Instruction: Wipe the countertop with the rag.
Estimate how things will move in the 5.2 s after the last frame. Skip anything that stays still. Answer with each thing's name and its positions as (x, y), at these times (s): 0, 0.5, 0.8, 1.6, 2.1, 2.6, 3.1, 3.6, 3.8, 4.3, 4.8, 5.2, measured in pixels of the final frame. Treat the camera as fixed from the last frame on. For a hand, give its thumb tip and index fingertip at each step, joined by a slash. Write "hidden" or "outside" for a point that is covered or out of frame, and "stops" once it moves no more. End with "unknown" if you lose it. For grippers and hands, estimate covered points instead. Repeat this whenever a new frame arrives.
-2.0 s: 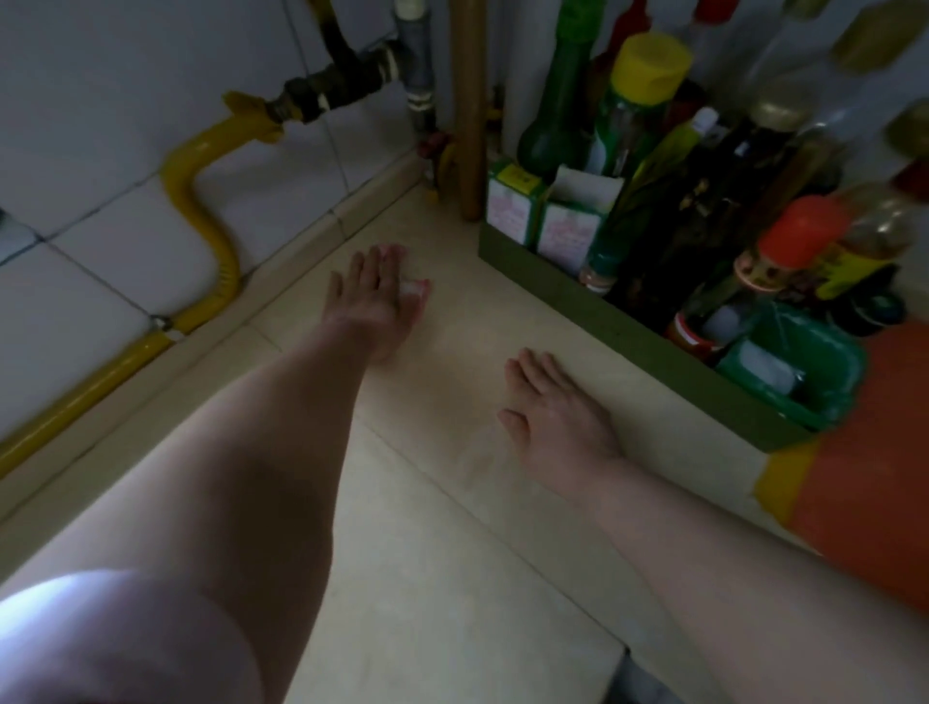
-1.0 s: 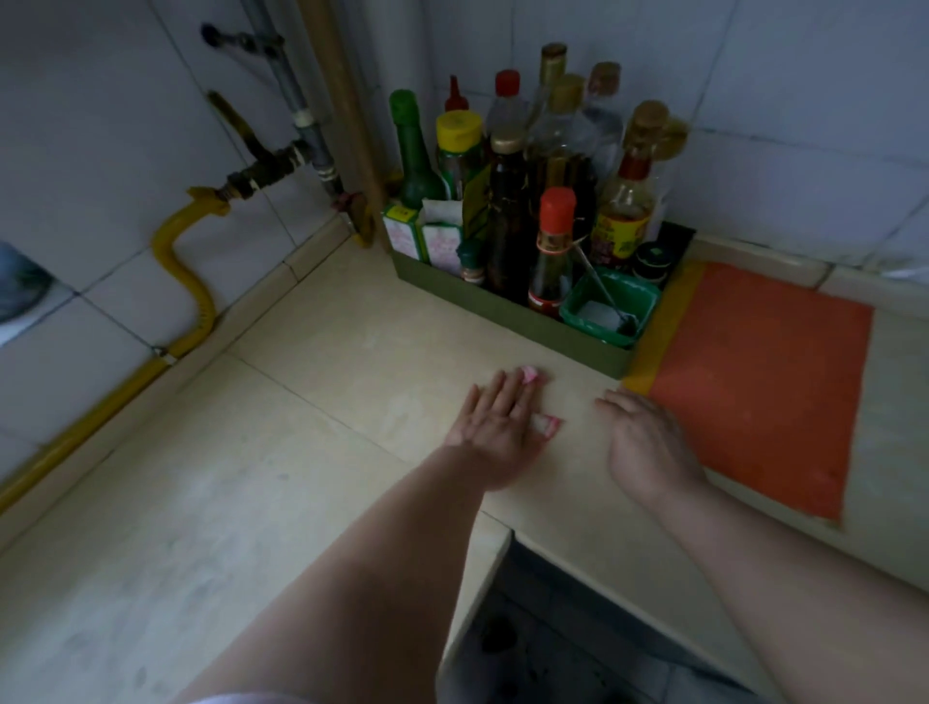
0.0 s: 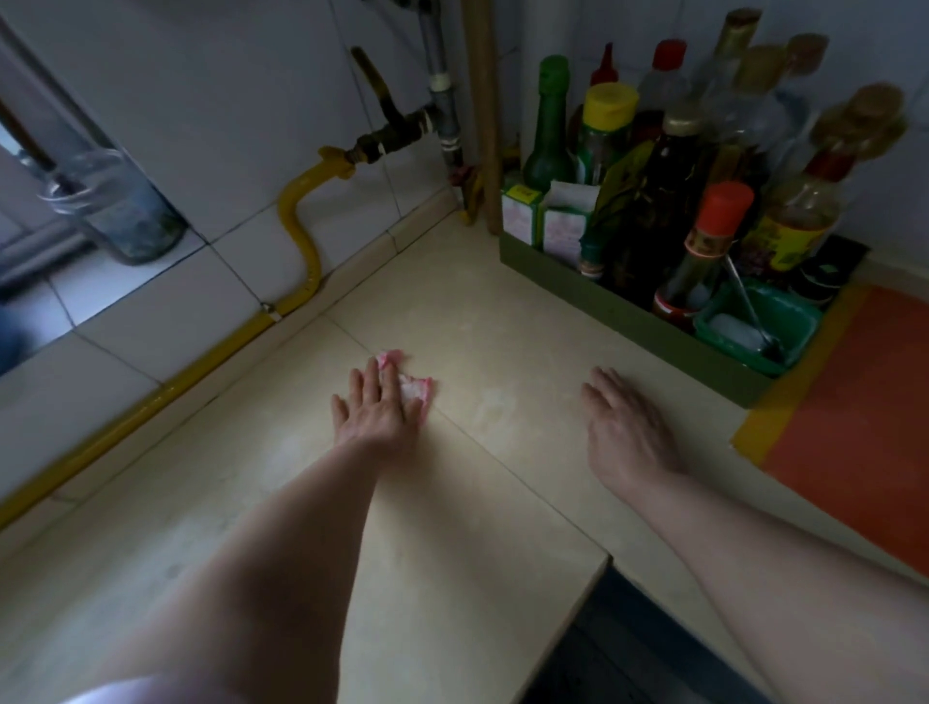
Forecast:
white rag with pink trim: (409, 386) (434, 328) (518, 356) (857, 611) outside (708, 516) outside outside outside outside outside outside
left hand: (418, 392)/(386, 357) (442, 333)/(416, 297) (534, 361)/(509, 318) (900, 646)/(846, 536) outside (737, 535)/(680, 459) outside outside (925, 635)/outside (928, 523)/outside outside outside
right hand: (599, 414)/(584, 368) (603, 385)/(582, 349) (693, 437)/(669, 386) outside outside outside outside outside outside outside outside outside

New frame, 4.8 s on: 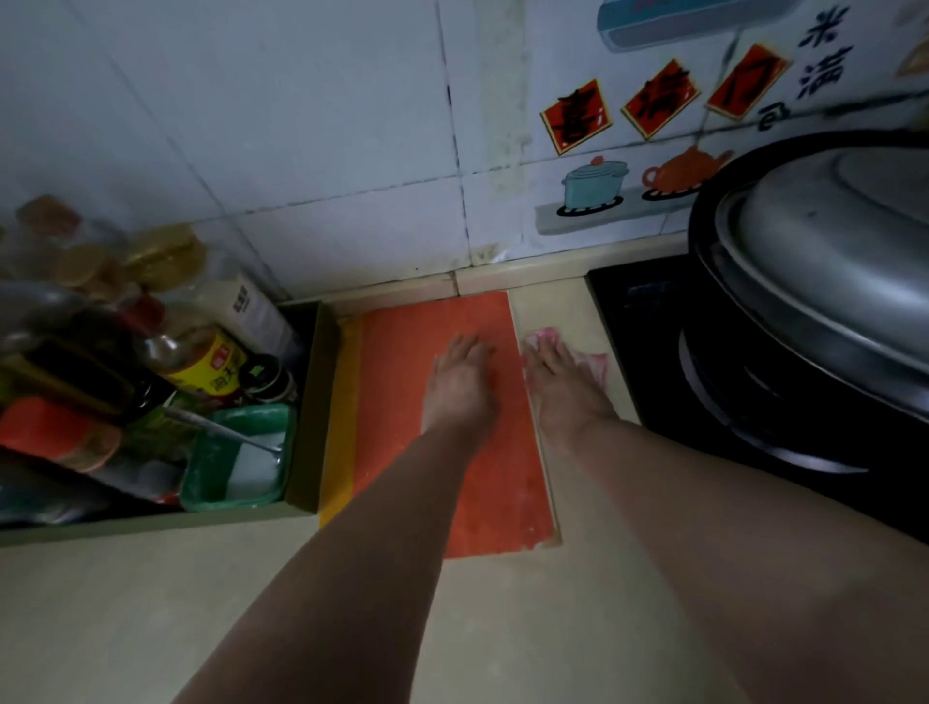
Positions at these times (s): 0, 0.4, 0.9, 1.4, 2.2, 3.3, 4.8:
white rag with pink trim: (573, 360) (566, 301) (588, 349) (644, 538) outside hidden hidden
left hand: (483, 370)/(488, 341) (471, 348)/(483, 320) (478, 376)/(483, 352) (421, 561)/(446, 481) outside unknown
right hand: (541, 379)/(529, 334) (538, 328)/(532, 283) (579, 395)/(560, 349) (638, 590)/(611, 520) outside unknown

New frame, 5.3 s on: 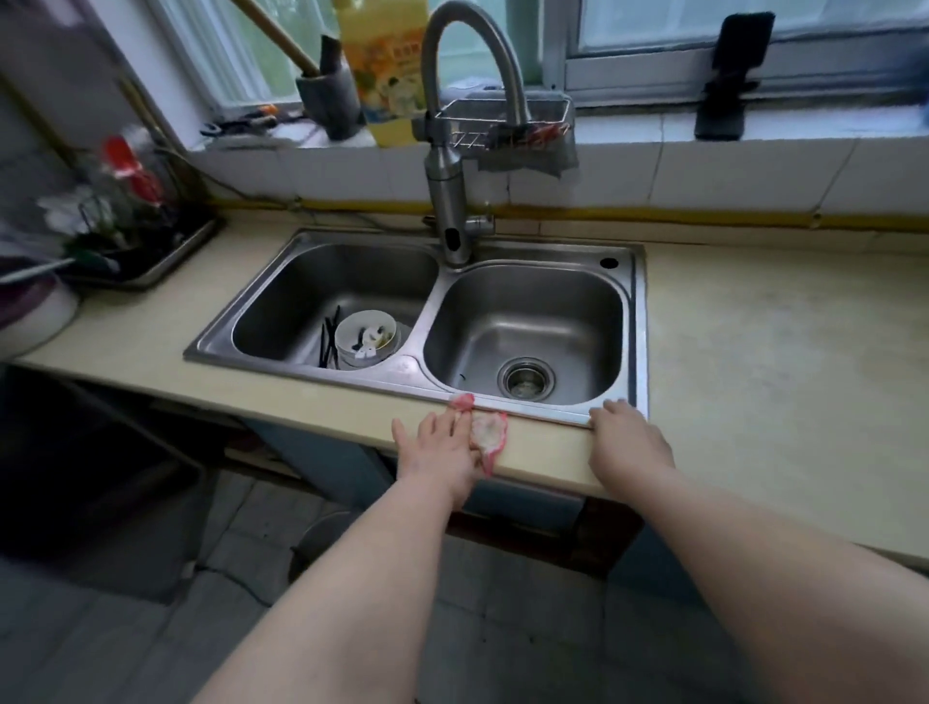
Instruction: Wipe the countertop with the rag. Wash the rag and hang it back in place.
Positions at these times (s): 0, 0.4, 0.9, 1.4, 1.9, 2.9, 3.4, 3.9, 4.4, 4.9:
white rag with pink trim: (483, 431) (396, 398) (415, 372) (425, 333) (480, 317) (590, 284) (539, 284) (530, 262) (527, 303) (543, 290)
metal faucet lever: (488, 216) (488, 216) (488, 216) (488, 216) (488, 216) (488, 216) (487, 222) (487, 228) (488, 241) (488, 241)
left hand: (475, 442)/(466, 402) (397, 406)/(368, 379) (410, 366)/(399, 338) (435, 350)/(420, 307) (451, 307)/(446, 265) (595, 276)/(594, 281) (500, 203)/(517, 187) (477, 249)/(496, 236) (498, 310)/(520, 304) (528, 281)/(540, 278)
right hand: (611, 433)/(595, 423) (562, 412)/(545, 390) (547, 355)/(527, 341) (545, 346)/(535, 333) (517, 324)/(517, 311) (616, 302)/(607, 282) (539, 275)/(537, 274) (544, 265)/(533, 252) (550, 305)/(538, 291) (555, 294)/(549, 299)

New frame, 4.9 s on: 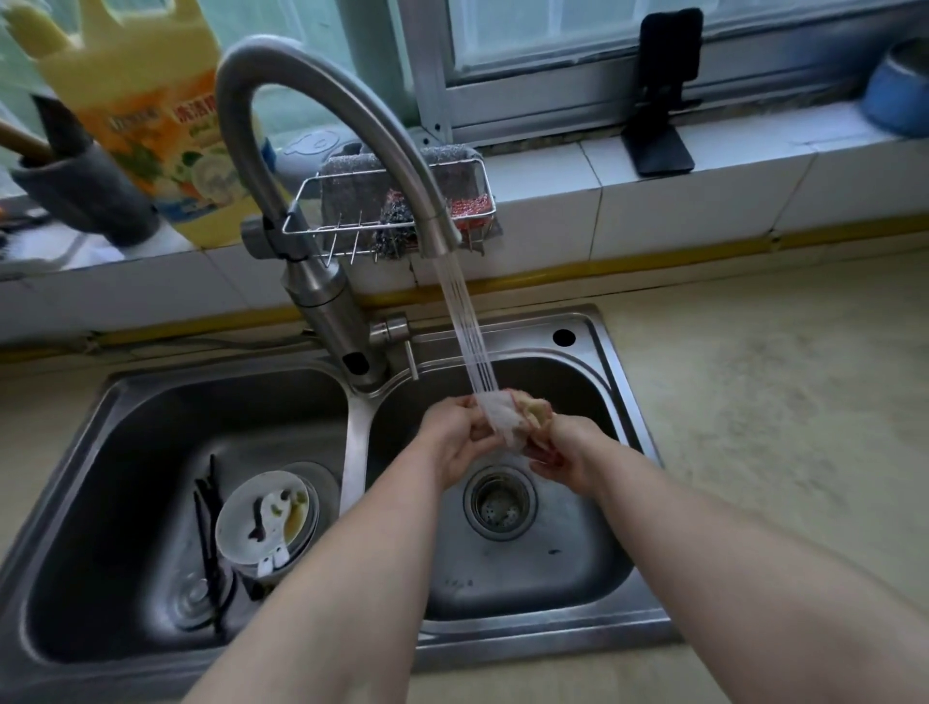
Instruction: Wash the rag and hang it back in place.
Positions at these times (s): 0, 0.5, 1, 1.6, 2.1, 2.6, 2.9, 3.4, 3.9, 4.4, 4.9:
white rag with pink trim: (509, 418) (465, 437) (508, 430) (503, 437) (527, 433) (520, 443) (504, 433) (512, 425) (500, 438) (498, 454) (479, 461)
left hand: (486, 411)/(501, 406) (434, 451)/(458, 426) (497, 425)/(495, 417) (422, 435)/(438, 432) (471, 437)/(474, 432) (502, 444)/(502, 436) (488, 421)/(501, 424) (454, 420)/(482, 427) (485, 405)/(508, 418) (498, 441)/(510, 430) (464, 418)/(489, 441)
right hand: (527, 419)/(518, 425) (508, 448)/(487, 439) (517, 396)/(485, 410) (513, 406)/(485, 419) (529, 398)/(516, 412) (520, 415)/(506, 423) (507, 429)/(511, 391) (523, 429)/(511, 422) (507, 421)/(495, 443) (570, 422)/(545, 442) (532, 441)/(517, 459)

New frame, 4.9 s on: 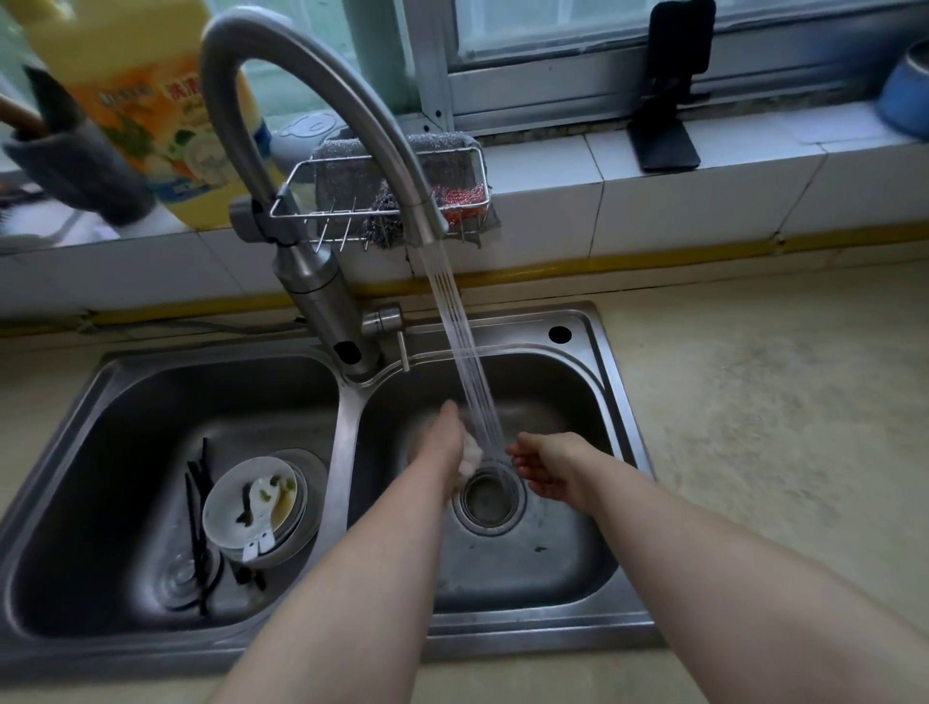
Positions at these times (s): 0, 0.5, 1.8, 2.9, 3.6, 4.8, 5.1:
white rag with pink trim: (467, 456) (509, 442) hidden hidden (498, 442) (419, 403) (368, 426)
metal faucet lever: (402, 350) (402, 350) (402, 350) (390, 313) stops
left hand: (455, 411)/(478, 436) (486, 451)/(497, 446) (407, 398)/(417, 391) (386, 294)/(407, 316) (450, 366)/(453, 379) (338, 368)/(373, 365) (305, 354)/(323, 370)
right hand: (522, 437)/(506, 455) (525, 404)/(488, 413) (497, 392)/(481, 401) (521, 390)/(515, 410) (495, 403)/(480, 423) (419, 410)/(425, 388) (409, 367)/(388, 388)

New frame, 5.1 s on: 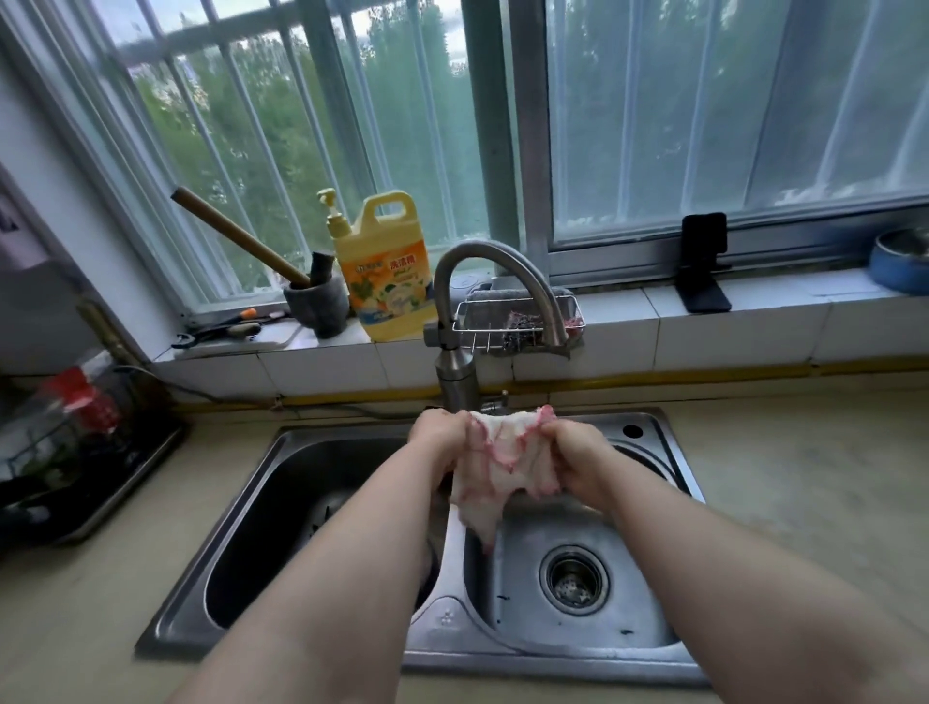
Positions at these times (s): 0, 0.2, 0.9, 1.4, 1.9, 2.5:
white rag with pink trim: (502, 464) (507, 448) (480, 443) (467, 362) (502, 273) (496, 290)
left hand: (464, 413)/(470, 428) (474, 402)/(465, 416) (414, 403)/(418, 404) (399, 292)/(416, 279) (468, 211)/(447, 196) (445, 229)/(425, 233)
right hand: (534, 424)/(521, 435) (524, 406)/(515, 416) (526, 421)/(535, 419) (529, 271)/(521, 283) (537, 235)/(587, 184) (555, 253)/(539, 291)

